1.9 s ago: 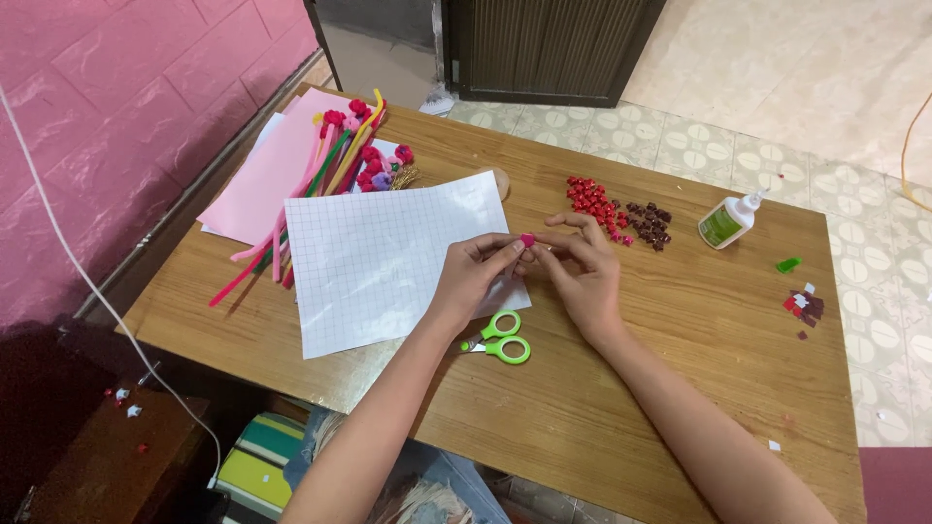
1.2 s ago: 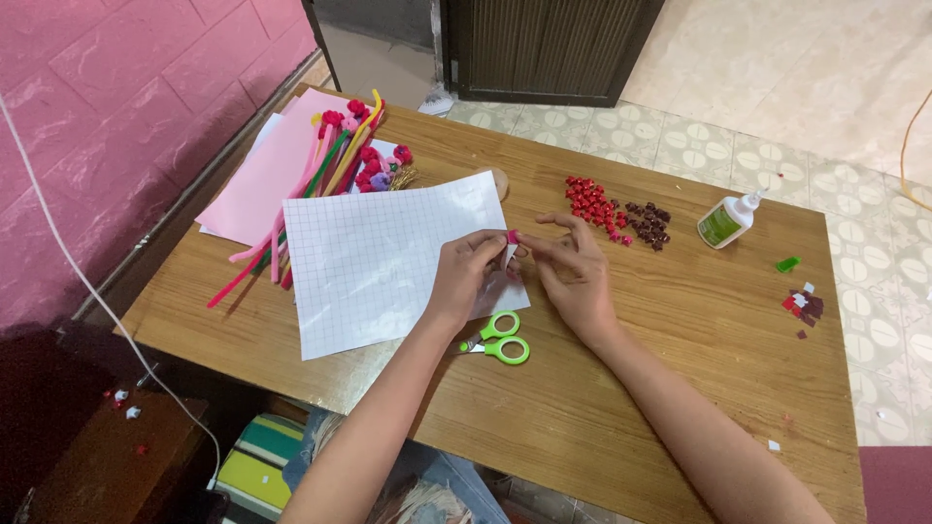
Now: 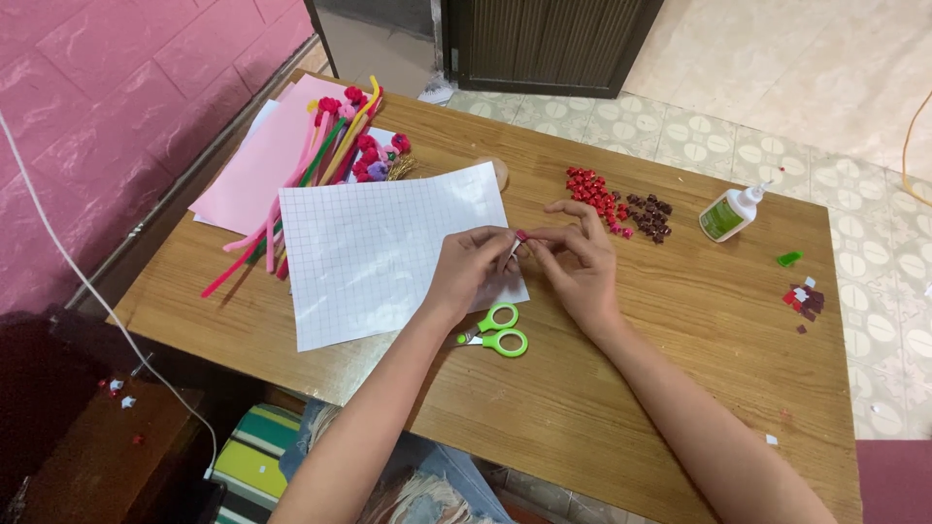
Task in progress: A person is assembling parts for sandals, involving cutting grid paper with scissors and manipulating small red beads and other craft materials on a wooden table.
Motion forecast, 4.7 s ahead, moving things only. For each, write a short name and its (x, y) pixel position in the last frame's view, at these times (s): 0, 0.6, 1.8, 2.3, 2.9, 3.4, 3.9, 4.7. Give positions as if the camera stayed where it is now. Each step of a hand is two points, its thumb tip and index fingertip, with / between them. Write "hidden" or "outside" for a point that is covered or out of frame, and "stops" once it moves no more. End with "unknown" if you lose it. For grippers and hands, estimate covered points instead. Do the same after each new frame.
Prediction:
right hand: (534, 247)/(531, 234) (533, 242)/(538, 220) (540, 241)/(531, 221) (545, 238)/(537, 221) (548, 234)/(540, 223) (534, 246)/(530, 233) stops

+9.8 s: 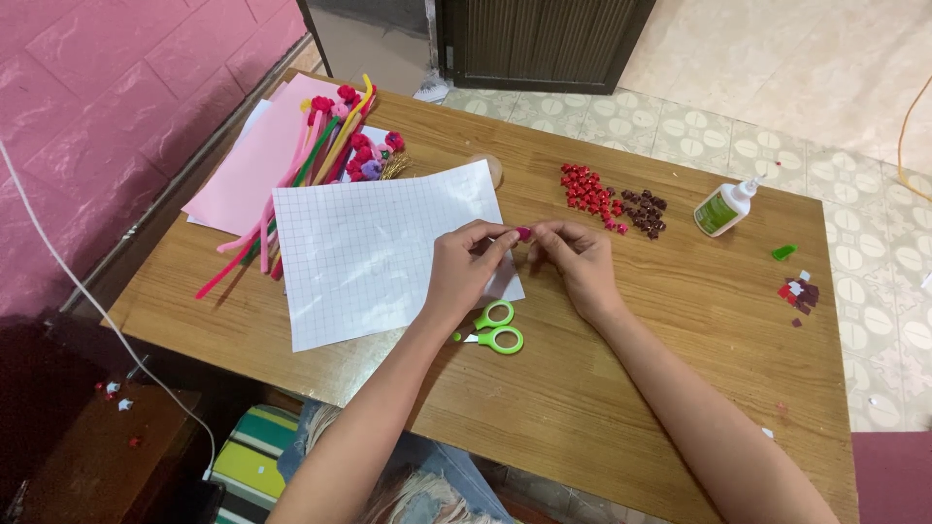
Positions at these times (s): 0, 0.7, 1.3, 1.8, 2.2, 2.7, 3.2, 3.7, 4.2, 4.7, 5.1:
small pink folded paper star: (524, 233) (522, 235) (519, 237) (516, 237) (513, 237) (511, 243) (513, 248) (521, 238) (518, 232) (519, 235) (520, 246)
left hand: (515, 239)/(516, 238) (511, 238)/(514, 238) (511, 240)/(515, 240) (508, 248)/(517, 226) (505, 247)/(514, 227) (495, 251)/(508, 232) (502, 256)/(514, 240) (513, 248)/(514, 229) (514, 244)/(517, 224) (514, 249)/(520, 227) (514, 260)/(518, 237)
right hand: (543, 232)/(530, 233) (539, 235)/(529, 237) (530, 241)/(530, 236) (536, 235)/(527, 239) (523, 248)/(527, 233) (521, 257)/(526, 245) (522, 261)/(526, 251) (528, 250)/(535, 241) (529, 247)/(532, 236) (529, 245)/(534, 235) (529, 255)/(533, 245)

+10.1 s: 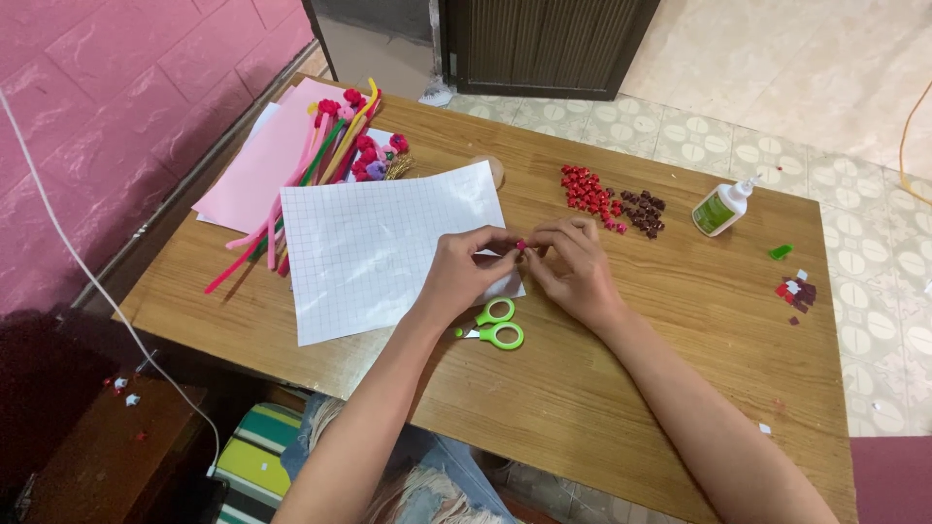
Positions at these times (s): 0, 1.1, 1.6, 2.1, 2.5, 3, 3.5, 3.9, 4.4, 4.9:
small pink folded paper star: (521, 245) (522, 236) (520, 239) (523, 240) (524, 238) (524, 233) (549, 210) (601, 217) (588, 226) (588, 226)
left hand: (515, 256)/(519, 240) (510, 243)/(512, 229) (510, 247)/(512, 236) (511, 250)/(513, 234) (512, 246)/(515, 230) (514, 248)/(516, 231) (511, 241)/(513, 218) (492, 226)/(499, 203) (487, 227)/(496, 202) (354, 222)/(329, 202)
right hand: (529, 255)/(532, 242) (533, 243)/(531, 232) (532, 244)/(532, 233) (533, 244)/(534, 235) (532, 243)/(536, 234) (535, 247)/(540, 230) (554, 220)/(559, 212) (604, 221)/(612, 210) (598, 234)/(601, 212) (540, 276)/(538, 261)

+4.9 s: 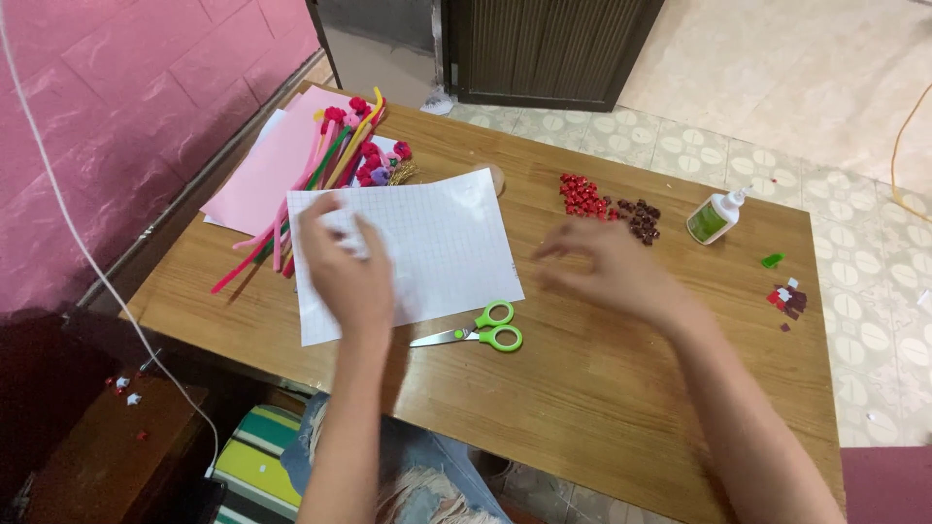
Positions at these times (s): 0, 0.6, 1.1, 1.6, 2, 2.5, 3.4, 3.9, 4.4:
white grid paper sheet: (405, 253) (405, 257) (382, 227) (366, 195) (371, 201) (365, 198) stops
green-handled scissors: (476, 333) (475, 329) (539, 255) (541, 251) (532, 271) stops
left hand: (361, 221)/(337, 202) (347, 282)/(280, 264) (315, 265)/(297, 247) (301, 253)/(296, 252) stops
right hand: (540, 276)/(538, 262) (501, 336)/(500, 317) (547, 269)/(542, 256) (551, 272)/(531, 281) (535, 289)/(525, 292) stops

